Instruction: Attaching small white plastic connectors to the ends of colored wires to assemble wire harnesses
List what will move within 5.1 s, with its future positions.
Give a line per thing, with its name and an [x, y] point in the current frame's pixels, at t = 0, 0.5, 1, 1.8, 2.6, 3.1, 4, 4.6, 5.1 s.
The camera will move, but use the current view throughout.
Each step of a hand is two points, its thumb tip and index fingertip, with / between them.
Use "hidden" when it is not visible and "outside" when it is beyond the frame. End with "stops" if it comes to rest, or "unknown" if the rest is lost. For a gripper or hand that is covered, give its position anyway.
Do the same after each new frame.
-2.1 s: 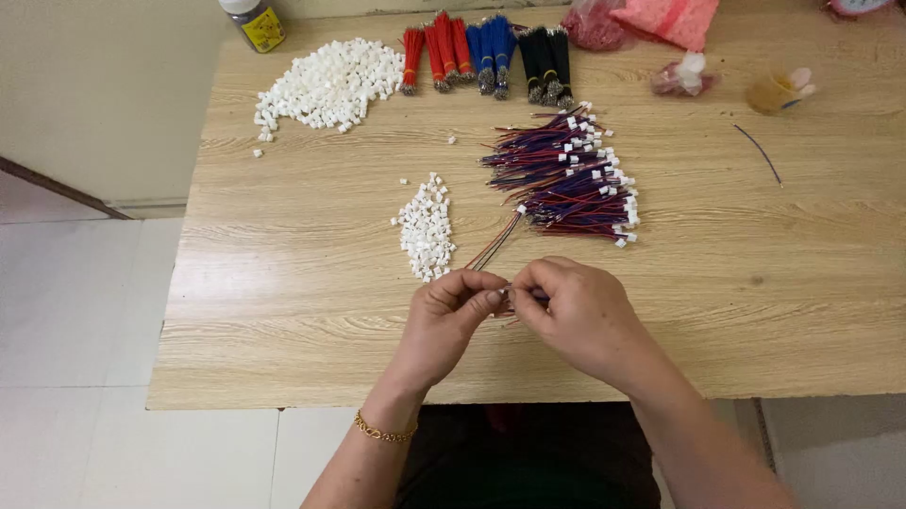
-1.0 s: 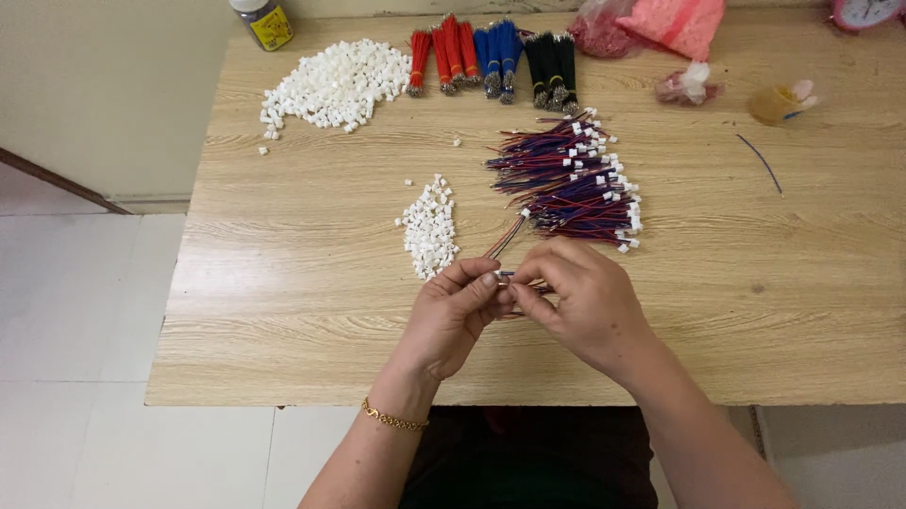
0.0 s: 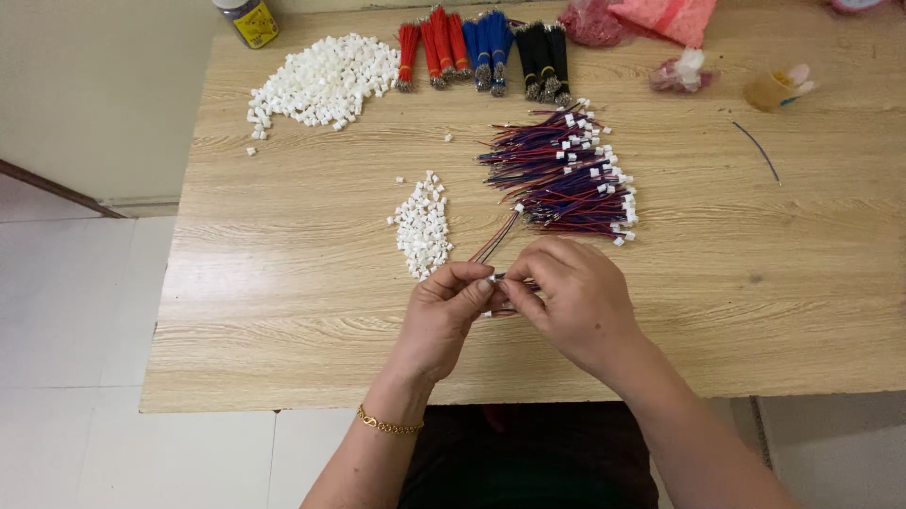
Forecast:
red, blue and black wire harness: [518, 281] [507, 282] [510, 274] hidden [508, 263] stops
red, blue and black wire harness: [495, 236] [495, 236] [509, 219] [534, 272] [542, 256] [514, 284] [515, 280] [512, 250] [545, 220]
left hand: [489, 282]/[489, 272] [493, 283]/[493, 272] [512, 232]/[491, 226] [546, 285]/[549, 267] [481, 274]/[485, 274] [504, 287]/[510, 287] [493, 278]/[494, 276] [493, 253]/[491, 251] [453, 142]/[438, 142]
right hand: [509, 280]/[519, 283] [504, 280]/[507, 280] [513, 282]/[516, 271] [532, 257]/[526, 246] [601, 228]/[594, 241] [513, 280]/[512, 279] [519, 280]/[516, 290] [513, 254]/[510, 253] [537, 231]/[533, 232]

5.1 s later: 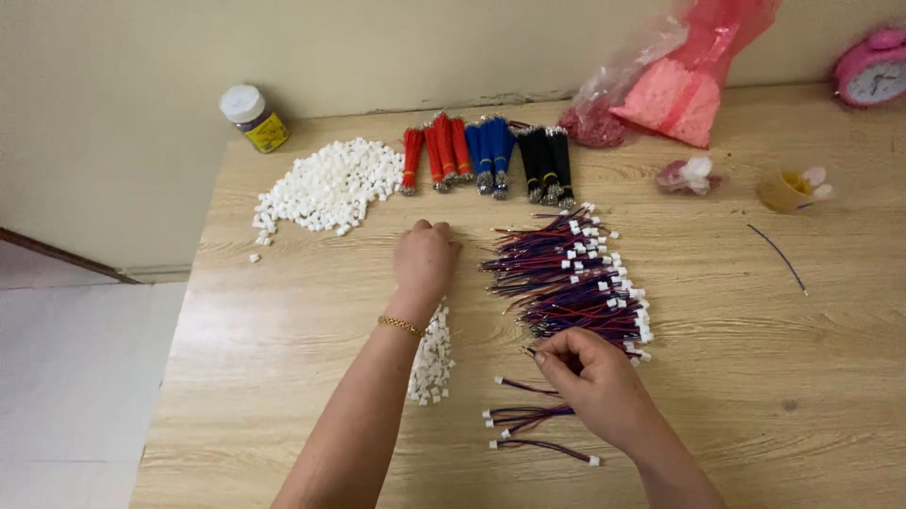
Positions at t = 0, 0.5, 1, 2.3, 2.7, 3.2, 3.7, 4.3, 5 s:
red, blue and black wire harness: [552, 358] [554, 366] [525, 415] [523, 436] stops
small white plastic connector: [463, 276] [479, 293] [489, 406] [484, 432] [494, 431] [496, 432] [496, 433] [485, 422] [487, 430]
left hand: [457, 244]/[442, 243] [472, 298]/[475, 280] [479, 400]/[491, 389] [473, 422]/[485, 408] [486, 425]/[495, 418] [492, 426]/[498, 418] [491, 424]/[501, 421] [473, 418]/[484, 403] [475, 423]/[487, 409]
right hand: [544, 358]/[541, 357] [544, 369]/[545, 367] [516, 431]/[515, 428] [508, 452]/[512, 450] [510, 447]/[514, 446] [511, 452]/[510, 448] [509, 449]/[511, 450] stops

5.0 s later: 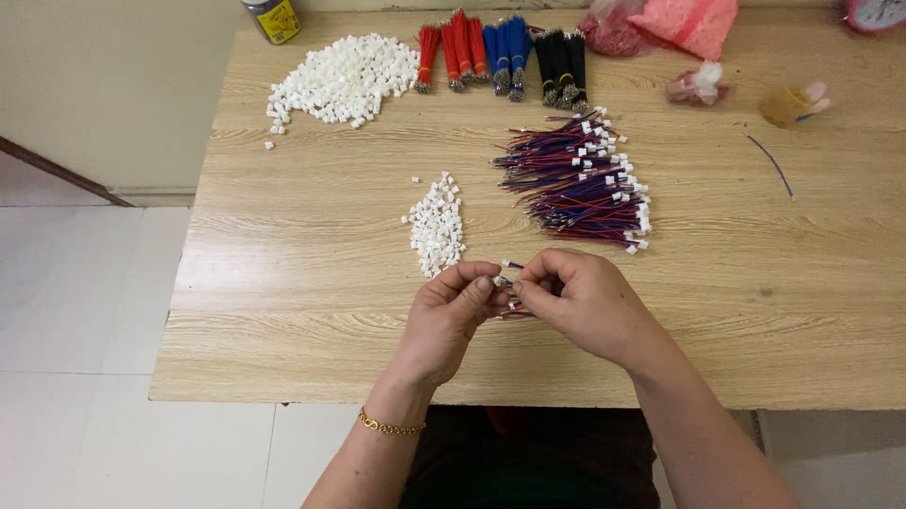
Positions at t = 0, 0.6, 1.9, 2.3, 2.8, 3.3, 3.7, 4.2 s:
right hand: [519, 296]/[524, 297] [522, 291]/[529, 294] [510, 290]/[516, 290] [517, 280]/[527, 285] stops

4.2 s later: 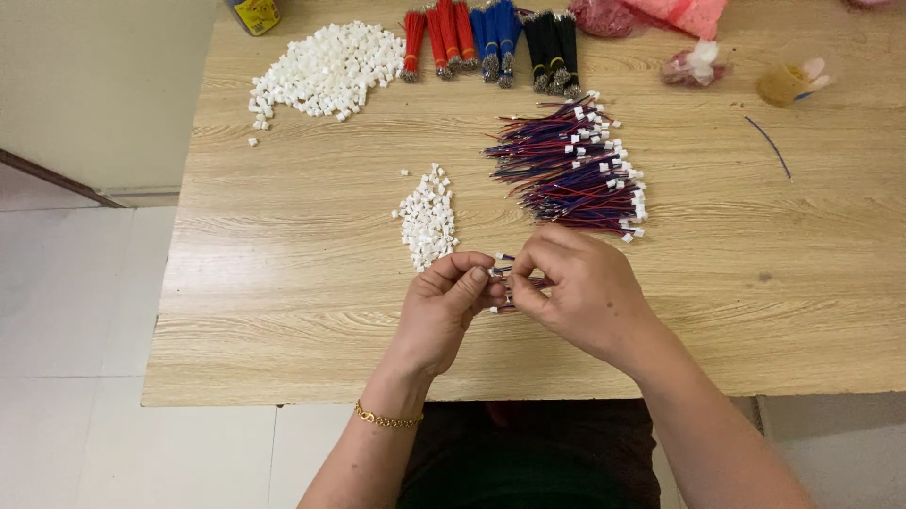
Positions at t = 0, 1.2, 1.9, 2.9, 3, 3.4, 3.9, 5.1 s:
red, blue and black wire harness: hidden hidden [588, 177] [561, 182] [549, 214] [536, 237] [541, 248] [516, 269]
left hand: [482, 269]/[490, 263] [491, 276]/[497, 268] [491, 275]/[501, 270] [532, 218]/[514, 167] [543, 227]/[539, 186] [481, 254]/[489, 251] [536, 258]/[550, 242] [505, 275]/[510, 272]
right hand: [516, 276]/[526, 284] [594, 237]/[595, 216] [601, 191]/[599, 164] [582, 185]/[573, 169] [554, 216]/[548, 200] [602, 226]/[597, 210] [542, 252]/[537, 242] [519, 267]/[515, 268]

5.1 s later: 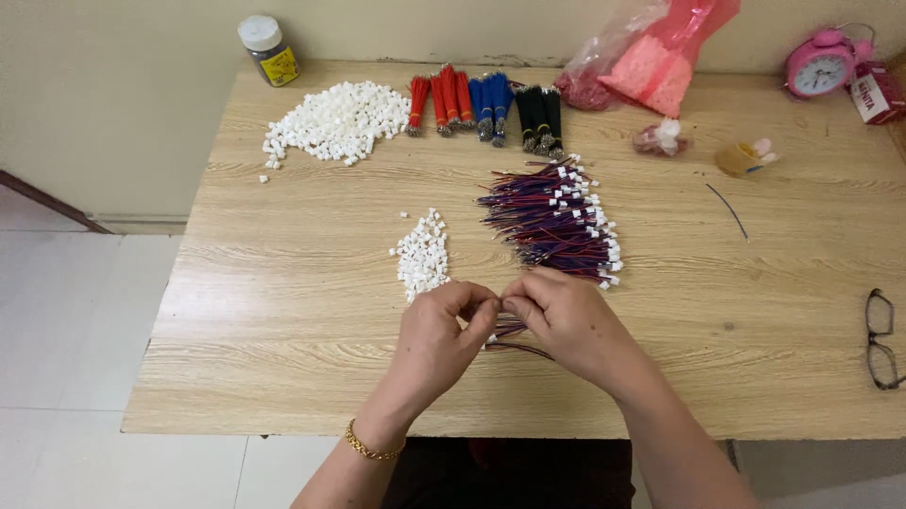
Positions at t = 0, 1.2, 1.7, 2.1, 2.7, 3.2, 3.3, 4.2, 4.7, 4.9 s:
red, blue and black wire harness: [504, 303] [507, 292] [508, 293] [504, 293] [499, 294] [504, 264] [505, 263] [516, 290] [516, 301] [515, 303]
small white plastic connector: [403, 213] [403, 213] [403, 213] [403, 213] [403, 213] [406, 212] [406, 214] [483, 286] [487, 295] [488, 295]
left hand: [494, 308]/[499, 306] [496, 284]/[497, 282] [496, 292]/[495, 289] [485, 292]/[490, 292] [474, 282]/[480, 285] [407, 221]/[403, 213] [407, 221]/[403, 216] [472, 283]/[480, 279] [475, 289]/[487, 286] [476, 288]/[488, 286]
right hand: [507, 301]/[503, 302] [506, 292]/[501, 298] [510, 295]/[506, 293] [509, 291]/[502, 286] [497, 294]/[492, 296] [498, 268]/[496, 267] [502, 266]/[499, 265] [509, 294]/[509, 294] [511, 302]/[512, 308] [508, 308]/[511, 313]

